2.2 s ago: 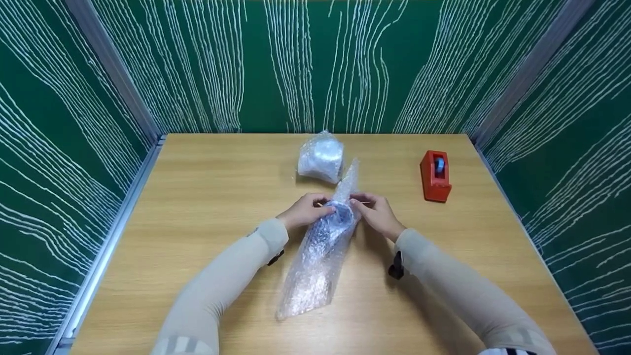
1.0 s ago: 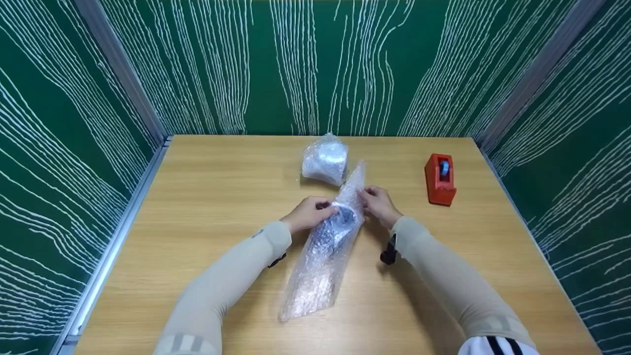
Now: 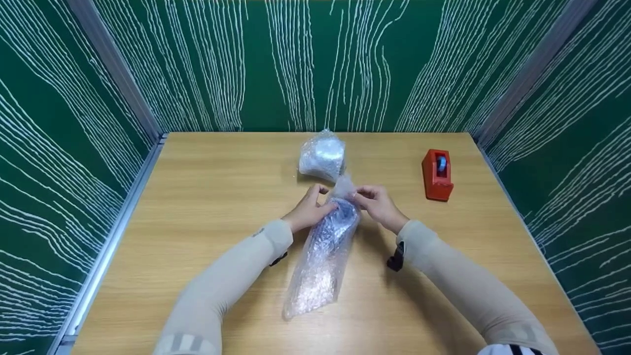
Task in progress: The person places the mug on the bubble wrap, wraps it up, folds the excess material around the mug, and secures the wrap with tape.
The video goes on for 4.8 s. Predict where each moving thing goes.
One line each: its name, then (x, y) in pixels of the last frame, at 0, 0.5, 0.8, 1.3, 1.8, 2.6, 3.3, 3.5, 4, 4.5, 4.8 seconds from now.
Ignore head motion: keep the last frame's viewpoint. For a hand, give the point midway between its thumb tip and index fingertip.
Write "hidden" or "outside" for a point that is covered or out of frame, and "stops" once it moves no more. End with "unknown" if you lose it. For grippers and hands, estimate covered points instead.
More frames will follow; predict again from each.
bubble-wrapped mug: (330, 235) (337, 232) (337, 234) (337, 236) (336, 236) (339, 235) (341, 236) (343, 235) (345, 224) stops
left hand: (345, 197) (352, 192) (352, 192) (351, 194) (354, 197) (355, 208) (357, 209) (359, 207) (360, 199) stops
right hand: (362, 192) (364, 190) (364, 195) (366, 194) (362, 196) (362, 193) (368, 214) (367, 215) (366, 204) stops

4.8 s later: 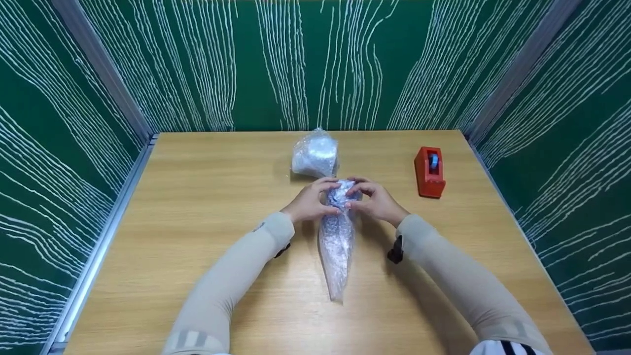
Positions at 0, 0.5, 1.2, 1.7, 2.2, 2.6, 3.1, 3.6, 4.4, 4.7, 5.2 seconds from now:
bubble-wrapped mug: (337, 222) (338, 222) (337, 223) (337, 222) (338, 218) (341, 213) (341, 204) stops
left hand: (355, 195) (354, 195) (354, 196) (353, 196) (354, 196) (353, 196) (353, 196) (355, 190) (352, 188) (348, 181) (351, 183)
right hand: (358, 198) (369, 204) (360, 248) (353, 254) (357, 245) (364, 226) (363, 207) (363, 201) (365, 201) (366, 190) (366, 187)

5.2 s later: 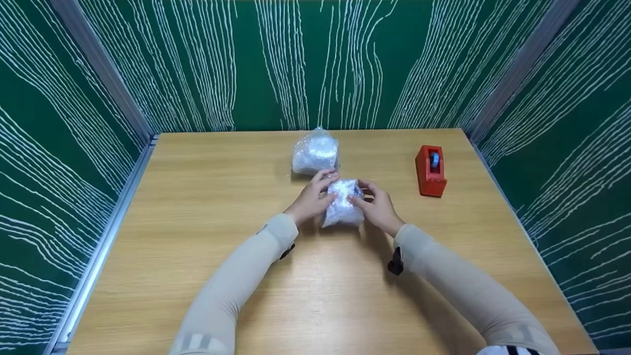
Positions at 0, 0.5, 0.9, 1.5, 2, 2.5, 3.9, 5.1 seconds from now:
bubble-wrapped mug: (343, 203) (342, 205) (340, 208) (336, 214) stops
left hand: (351, 182) (354, 190) (355, 200) (350, 206) stops
right hand: (366, 187) (364, 190) (363, 199) (372, 201) (405, 186) (432, 175) (451, 172) (455, 170)

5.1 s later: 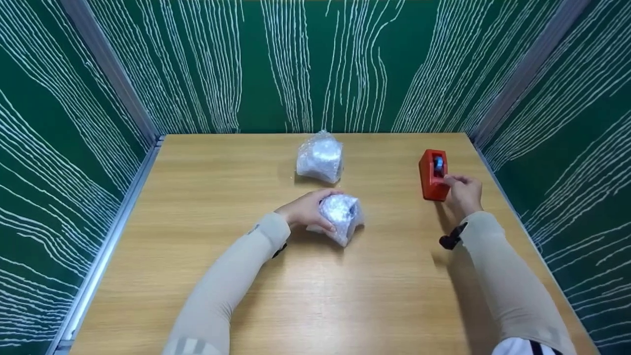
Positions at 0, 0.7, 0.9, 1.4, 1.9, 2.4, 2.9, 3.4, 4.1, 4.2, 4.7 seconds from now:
right hand: (459, 175) (460, 190) (460, 193) (458, 193) (461, 192) (461, 193) (458, 189) (456, 186) (456, 187) stops

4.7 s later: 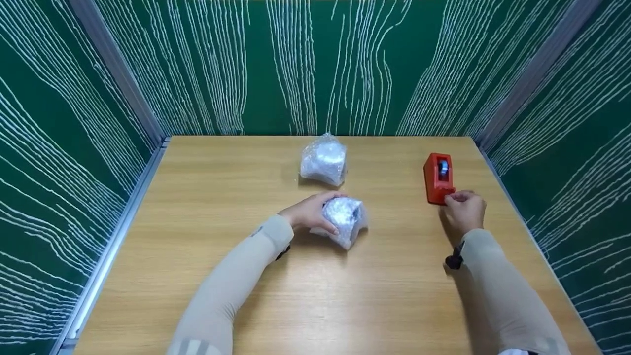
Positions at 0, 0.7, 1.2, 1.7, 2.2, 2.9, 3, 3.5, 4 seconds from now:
piece of clear tape: (449, 194) (423, 186) (402, 185) (379, 188) (361, 198) (356, 204) (358, 204) (363, 207) (363, 208)
right hand: (459, 194) (435, 183) (413, 181) (390, 184) (373, 195) (367, 200) (370, 201) (378, 204) (381, 206)

